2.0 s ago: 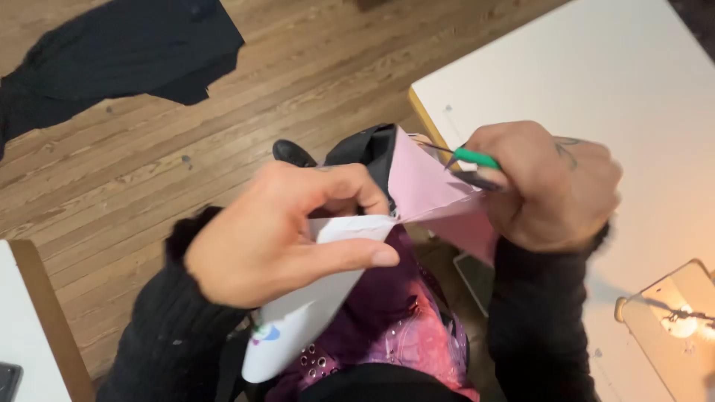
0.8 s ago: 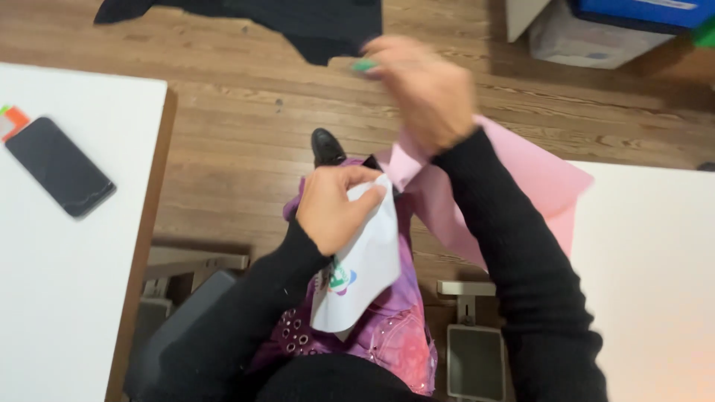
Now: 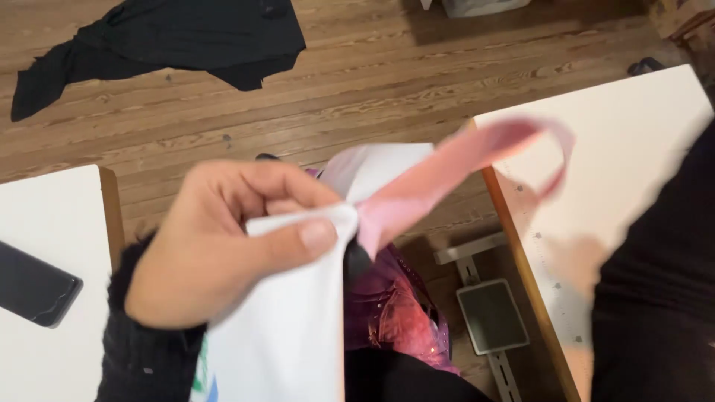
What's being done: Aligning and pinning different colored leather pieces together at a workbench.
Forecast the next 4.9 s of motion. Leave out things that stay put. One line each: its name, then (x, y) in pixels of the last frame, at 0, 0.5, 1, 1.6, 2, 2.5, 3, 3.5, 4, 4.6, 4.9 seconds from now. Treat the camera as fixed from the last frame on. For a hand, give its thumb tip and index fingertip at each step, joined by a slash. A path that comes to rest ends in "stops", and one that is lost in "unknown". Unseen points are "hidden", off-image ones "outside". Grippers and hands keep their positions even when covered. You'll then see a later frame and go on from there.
pink, black and white stitched leather piece: (355, 240) (367, 235) (304, 235) (429, 115) (356, 184) (358, 265) (360, 251) (354, 249) (356, 248) (360, 242) (359, 250)
green-handled seam ripper: (444, 64) (446, 68) (377, 150) (578, 184) (463, 191) (361, 198) (370, 252) (359, 248) (355, 248) (356, 250) (366, 242)
left hand: (322, 240)/(339, 218) (340, 212)/(354, 195) (214, 175)/(226, 162) (344, 21)/(346, 1) (341, 203)/(350, 204) (343, 250)/(341, 239) (336, 245)/(339, 252) (330, 245)/(339, 257) (327, 250)/(340, 259) stops

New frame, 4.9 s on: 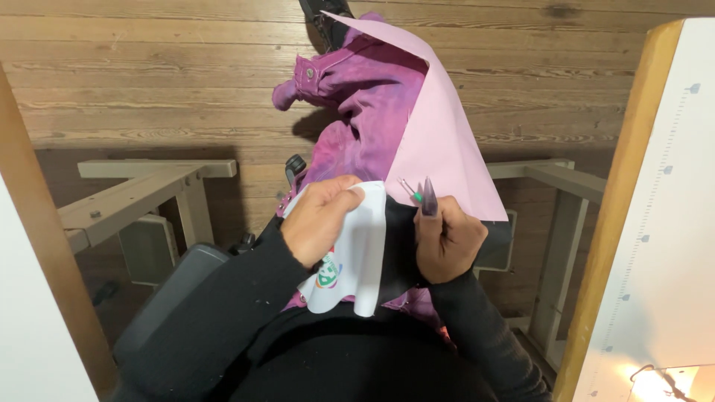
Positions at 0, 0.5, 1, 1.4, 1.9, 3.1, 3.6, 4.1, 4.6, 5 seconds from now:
pink, black and white stitched leather piece: (402, 201) (403, 194) (406, 189) (406, 190) (410, 185) (409, 170) (406, 173) (415, 161) (409, 199) (405, 189)
green-handled seam ripper: (417, 197) (403, 209) (402, 207) (401, 210) (403, 207) (445, 166) (412, 182) (400, 166) (377, 104) (384, 66)
left hand: (362, 196)/(372, 206) (366, 188)/(368, 210) (368, 192)/(374, 212) (367, 194)/(377, 210) (369, 196)/(375, 216) (361, 155)/(366, 174) (366, 162)/(372, 185) (365, 165)/(371, 188) (386, 173)/(382, 172) (376, 165)/(376, 167)
right hand: (433, 199)/(419, 227) (414, 212)/(418, 236) (417, 215)/(412, 234) (415, 216)/(416, 236) (410, 203)/(412, 205) (446, 173)/(452, 178) (423, 182)/(427, 210) (418, 169)/(410, 195) (382, 111)/(371, 99) (390, 71)/(376, 60)

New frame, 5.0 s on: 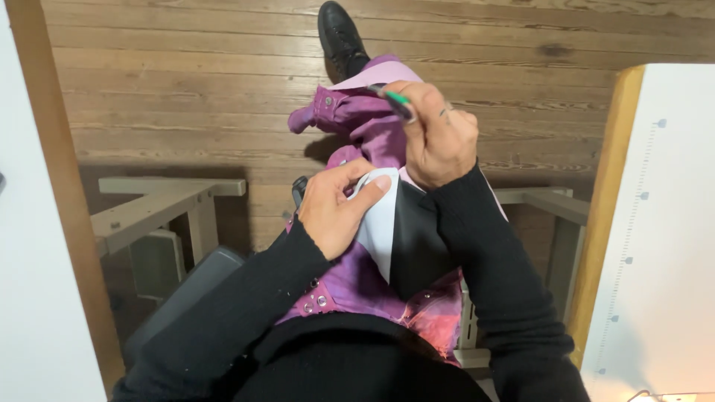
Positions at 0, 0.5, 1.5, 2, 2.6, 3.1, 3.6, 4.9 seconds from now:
pink, black and white stitched leather piece: (411, 207) (414, 202) (421, 168) (419, 172) (420, 177) (422, 184) (415, 173) (418, 175)
green-handled seam ripper: (394, 97) (417, 88) (432, 164) (429, 164) (418, 156) (405, 56) (451, 45) (427, 168)
left hand: (384, 184)/(385, 186) (404, 182)/(400, 162) (408, 162)/(406, 147) (404, 159)/(403, 149) (403, 165)/(392, 154) (400, 174)/(390, 165) (393, 171)/(388, 163) (392, 168)/(391, 164)
right hand: (400, 102)/(387, 91) (418, 88)/(401, 85) (446, 172)/(439, 191) (443, 172)/(436, 195) (434, 162)/(426, 187) (424, 57)/(402, 88) (457, 64)/(462, 92) (442, 171)/(438, 197)

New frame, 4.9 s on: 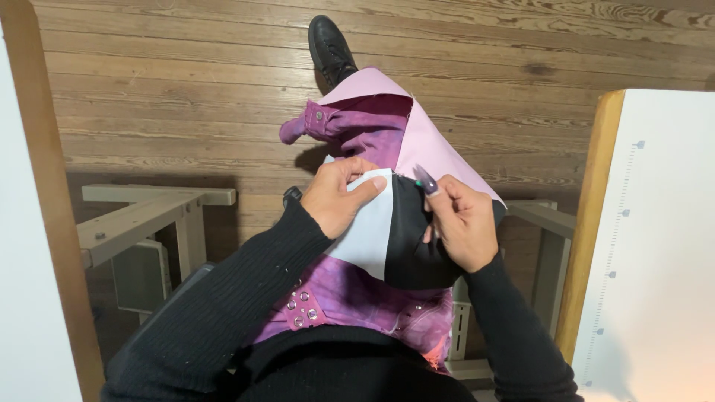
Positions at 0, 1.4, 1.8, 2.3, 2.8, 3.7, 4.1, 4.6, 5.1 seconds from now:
green-handled seam ripper: (418, 183) (408, 186) (409, 171) (418, 190) (414, 193) (415, 193) (414, 191) (408, 187) (429, 181)
left hand: (384, 182)/(383, 178) (381, 188)/(382, 186) (382, 195)/(379, 193) (389, 195)/(385, 188) (385, 193)/(388, 194) (380, 185)/(389, 187) (383, 186)/(393, 186) (381, 186)/(392, 182) (377, 185)/(385, 182)
right hand: (432, 186)/(428, 211) (418, 188)/(416, 209) (425, 177)/(414, 204) (431, 189)/(425, 216) (426, 197)/(426, 221) (429, 196)/(424, 218) (427, 196)/(420, 215) (423, 191)/(415, 209) (445, 183)/(429, 205)

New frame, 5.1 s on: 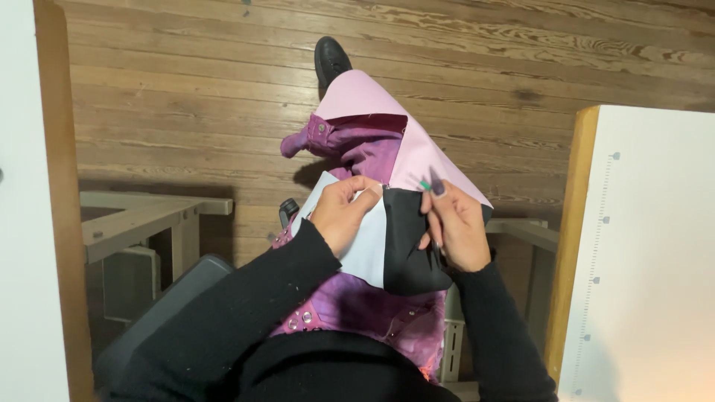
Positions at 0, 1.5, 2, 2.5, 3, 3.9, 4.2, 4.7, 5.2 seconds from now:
pink, black and white stitched leather piece: (404, 195) (429, 212) (479, 258) (403, 212) (395, 188) (395, 186) (395, 186) (397, 185) (399, 182)
green-handled seam ripper: (425, 185) (455, 165) (646, 121) (499, 152) (387, 204) (383, 198) (383, 198) (377, 195) (370, 183)
left hand: (375, 190)/(383, 188) (411, 197)/(404, 189) (432, 228)/(428, 203) (366, 195)/(358, 207) (350, 191)/(357, 201) (348, 188)/(356, 196) (348, 187)/(356, 195) (371, 209)/(368, 199) (366, 218)/(360, 209)
right hand: (439, 187)/(424, 209) (448, 162)/(435, 140) (625, 120)/(609, 104) (494, 154)/(466, 147) (404, 211)/(402, 241) (402, 209)/(403, 241) (398, 207)/(401, 238) (386, 199)/(386, 223) (386, 186)/(384, 212)

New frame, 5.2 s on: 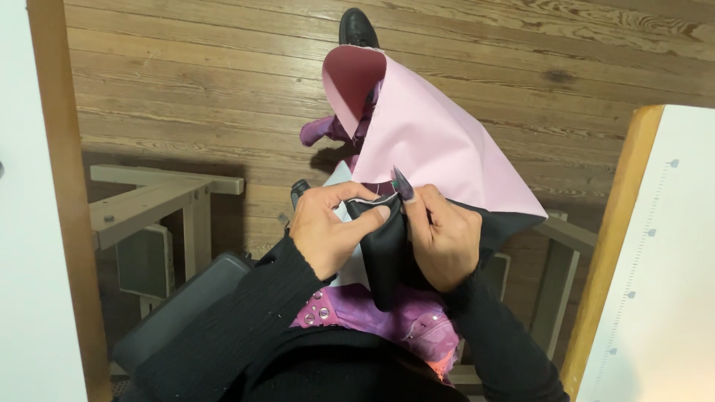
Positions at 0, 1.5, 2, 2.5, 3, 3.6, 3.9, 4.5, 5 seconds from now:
pink, black and white stitched leather piece: (422, 179) (412, 197) (411, 197) (412, 194) (423, 197) (429, 205) (423, 196) (437, 203) (431, 194)
green-handled seam ripper: (395, 185) (379, 227) (372, 225) (399, 226) (508, 251) (678, 290) (678, 290) hidden hidden
left hand: (383, 215)/(376, 204) (362, 226)/(365, 213) (359, 216)/(368, 209) (364, 228)/(366, 216) (359, 233)/(361, 221) (379, 242)/(390, 228) (378, 246)/(386, 239) (373, 242)/(377, 233) (370, 232)/(370, 212)
right hand: (408, 184)/(404, 212) (399, 232)/(387, 256) (395, 228)/(382, 248) (412, 235)/(403, 253) outside/(711, 310) (415, 247)/(418, 237) (401, 229)/(400, 228) (623, 205)/(639, 208) (679, 205)/outside

